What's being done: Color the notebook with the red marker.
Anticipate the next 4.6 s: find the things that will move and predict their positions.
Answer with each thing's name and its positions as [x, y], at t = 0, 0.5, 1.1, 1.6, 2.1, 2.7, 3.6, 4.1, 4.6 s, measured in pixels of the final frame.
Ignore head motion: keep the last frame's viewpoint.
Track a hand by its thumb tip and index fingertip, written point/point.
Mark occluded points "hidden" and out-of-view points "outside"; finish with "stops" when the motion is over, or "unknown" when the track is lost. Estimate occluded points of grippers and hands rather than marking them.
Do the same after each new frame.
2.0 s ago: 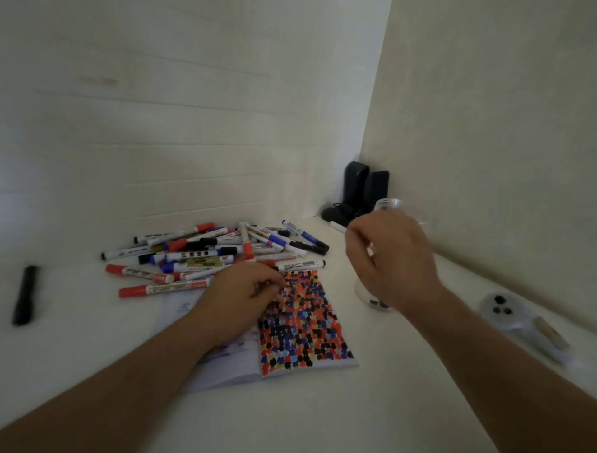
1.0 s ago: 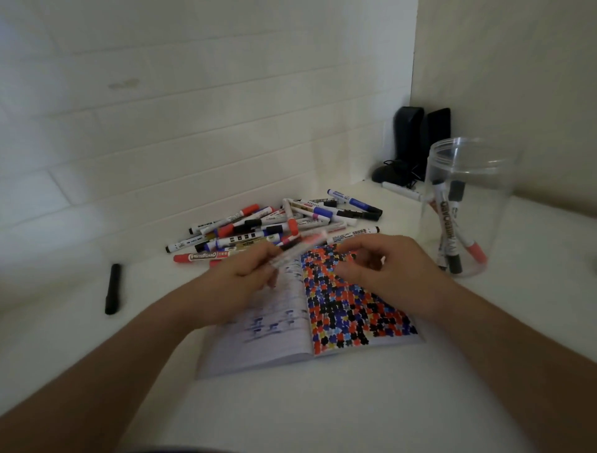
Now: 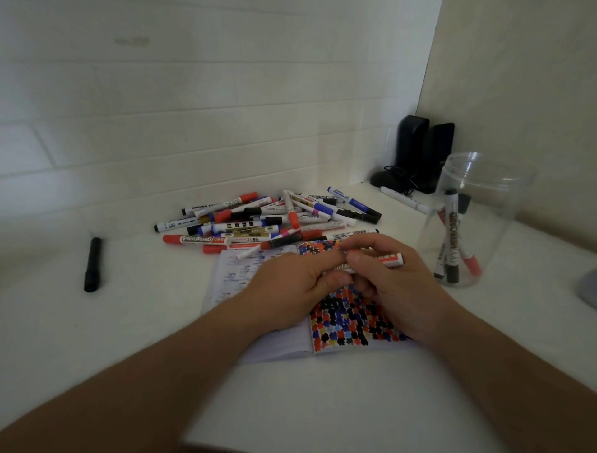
red whiteboard marker: [354, 265] [431, 250] [422, 301] [417, 303] [418, 303] [423, 299] [397, 284] [376, 280] [374, 277]
left hand: [349, 272]/[355, 261] [318, 286]/[331, 261] [343, 306]/[353, 291] [343, 306]/[353, 292] [343, 306]/[353, 293] [344, 305]/[353, 293] [343, 293]/[350, 277] [339, 283]/[350, 271] [342, 279]/[351, 269]
right hand: [347, 253]/[339, 246] [399, 242]/[406, 261] [382, 313]/[405, 320] [379, 316]/[401, 324] [379, 319]/[402, 324] [383, 311]/[404, 317] [409, 278]/[393, 283] [401, 266]/[367, 274] [404, 267]/[376, 271]

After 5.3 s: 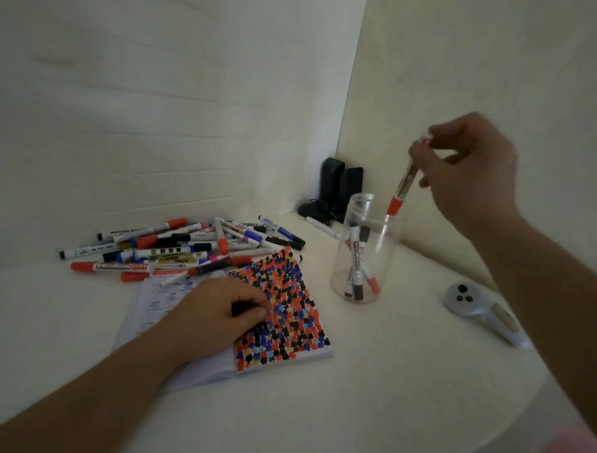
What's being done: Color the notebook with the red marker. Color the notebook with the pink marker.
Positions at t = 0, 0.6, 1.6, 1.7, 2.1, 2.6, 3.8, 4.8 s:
red whiteboard marker: [409, 177] [363, 264] stops
thin white marker with pink band: [191, 273] [192, 265] [234, 259] [262, 280] [274, 264] [296, 296] [334, 322] [329, 324]
left hand: [267, 308]/[274, 309] [192, 261]/[192, 255] [233, 264]/[239, 265] [261, 287]/[265, 287] [255, 276]/[262, 273] [260, 296]/[263, 280] [272, 336]/[282, 327] [272, 337]/[283, 327]
right hand: [416, 142]/[434, 134] [382, 193]/[384, 213] [274, 279]/[266, 270] [272, 272]/[260, 258] [276, 270]/[268, 284] [268, 299]/[283, 293] [301, 331]/[320, 339] [299, 337]/[321, 342]

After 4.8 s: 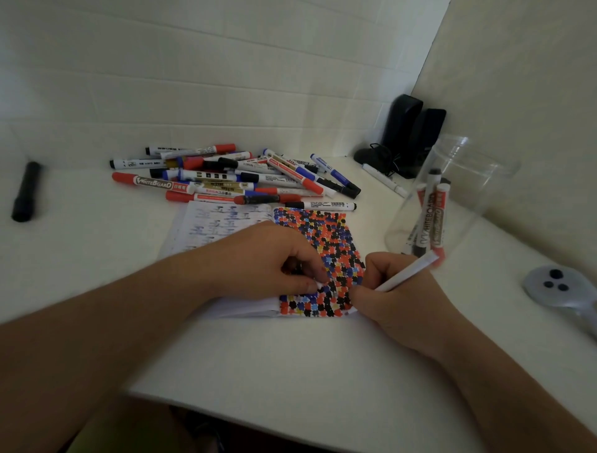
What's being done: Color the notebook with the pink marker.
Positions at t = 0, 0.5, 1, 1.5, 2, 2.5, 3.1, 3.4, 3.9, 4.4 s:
thin white marker with pink band: [390, 284] [391, 283] [391, 283] [377, 192] [354, 214] [343, 209] [305, 214] [66, 144] [56, 167] [45, 190]
left hand: [318, 284]/[331, 276] [319, 285]/[332, 277] [320, 284]/[332, 273] [294, 209]/[303, 209] [293, 214]/[302, 211] [295, 216]/[302, 210] [280, 221]/[287, 214] [79, 156]/[95, 146] [65, 195]/[62, 197] [139, 173]/[144, 162]
right hand: [348, 291]/[376, 301] [350, 289]/[376, 299] [353, 290]/[378, 301] [358, 185]/[342, 195] [349, 215]/[353, 219] [340, 210]/[333, 217] [314, 227]/[307, 219] [312, 229]/[315, 224] [319, 221]/[317, 221] [326, 217]/[321, 217]

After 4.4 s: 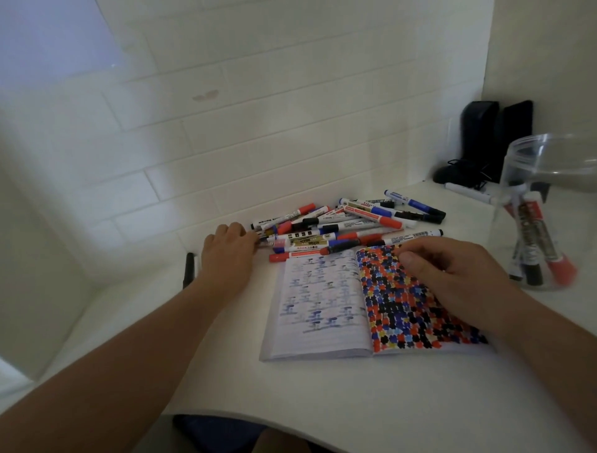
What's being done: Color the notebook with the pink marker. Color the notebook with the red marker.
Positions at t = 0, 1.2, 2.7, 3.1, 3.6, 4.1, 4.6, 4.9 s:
red whiteboard marker: [261, 244] [419, 267] [501, 311] [506, 309] [505, 309] [456, 225] [428, 250] [422, 251]
left hand: [249, 246]/[250, 237] [407, 282]/[403, 264] [408, 341]/[423, 320] [409, 342]/[422, 321] [410, 341]/[423, 319] [371, 270]/[367, 252] [366, 262]/[374, 245] [369, 264]/[378, 247]
right hand: [400, 255]/[395, 256] [397, 252]/[399, 261] [456, 322]/[481, 331] [462, 319]/[491, 328] [462, 319]/[493, 325] [424, 235]/[433, 229] [429, 248]/[424, 250] [424, 249]/[418, 249]

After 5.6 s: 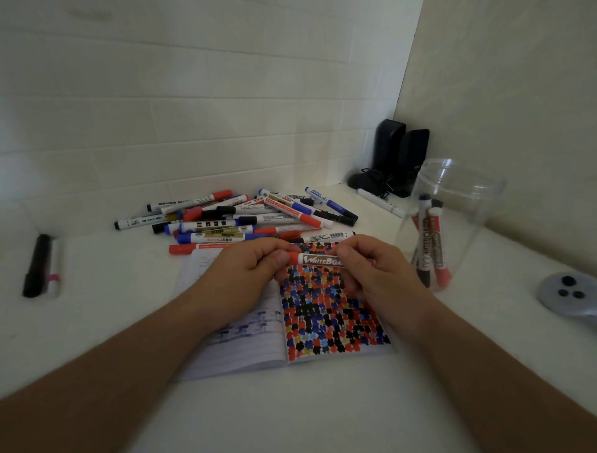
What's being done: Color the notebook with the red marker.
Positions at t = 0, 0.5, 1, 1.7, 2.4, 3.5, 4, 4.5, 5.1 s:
red whiteboard marker: [322, 260] [341, 248] [515, 153] [485, 201] [455, 248] stops
red whiteboard marker: [203, 248] [203, 248] [203, 248] [203, 248] [212, 235] [315, 248] [332, 261] [407, 305] [405, 303]
left hand: [282, 250]/[299, 249] [301, 264]/[319, 237] [310, 283]/[325, 255] [272, 256]/[284, 255] [188, 225]/[205, 219] [297, 259]/[300, 259] [319, 279]/[323, 255] [318, 339]/[334, 310] [318, 336]/[333, 313]
right hand: [342, 246]/[331, 262] [355, 228]/[365, 224] [526, 129]/[556, 98] [415, 186]/[399, 196] [340, 235]/[330, 242] [322, 230]/[317, 230] [320, 229]/[300, 243] [362, 322]/[386, 321] [369, 312]/[394, 321]

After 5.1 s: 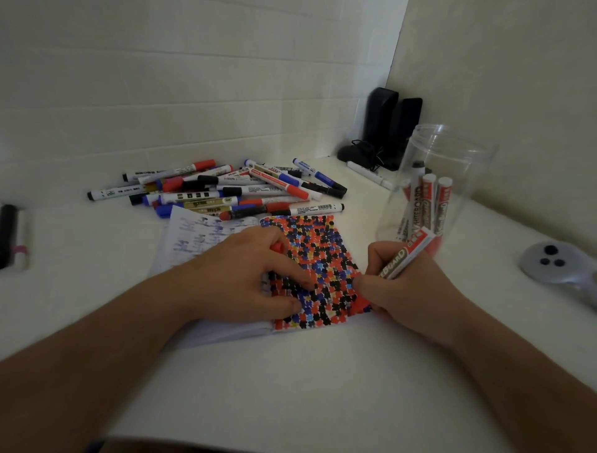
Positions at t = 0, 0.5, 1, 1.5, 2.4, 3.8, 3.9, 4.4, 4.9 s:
red whiteboard marker: [392, 269] [392, 272] [391, 273] [391, 273] [360, 192] [311, 223] [311, 225] [394, 153] [493, 145]
left hand: [304, 304]/[320, 282] [304, 305]/[318, 283] [303, 304]/[317, 281] [304, 306]/[317, 283] [276, 242]/[276, 226] [273, 229]/[288, 206] [272, 229]/[284, 207] [297, 266]/[311, 217] [288, 272]/[300, 265]
right hand: [356, 281]/[380, 288] [356, 284]/[383, 290] [355, 285]/[382, 290] [355, 284]/[381, 292] [334, 195]/[336, 196] [317, 221]/[308, 218] [317, 224]/[308, 221] [393, 143]/[440, 99] [490, 129]/[507, 89]

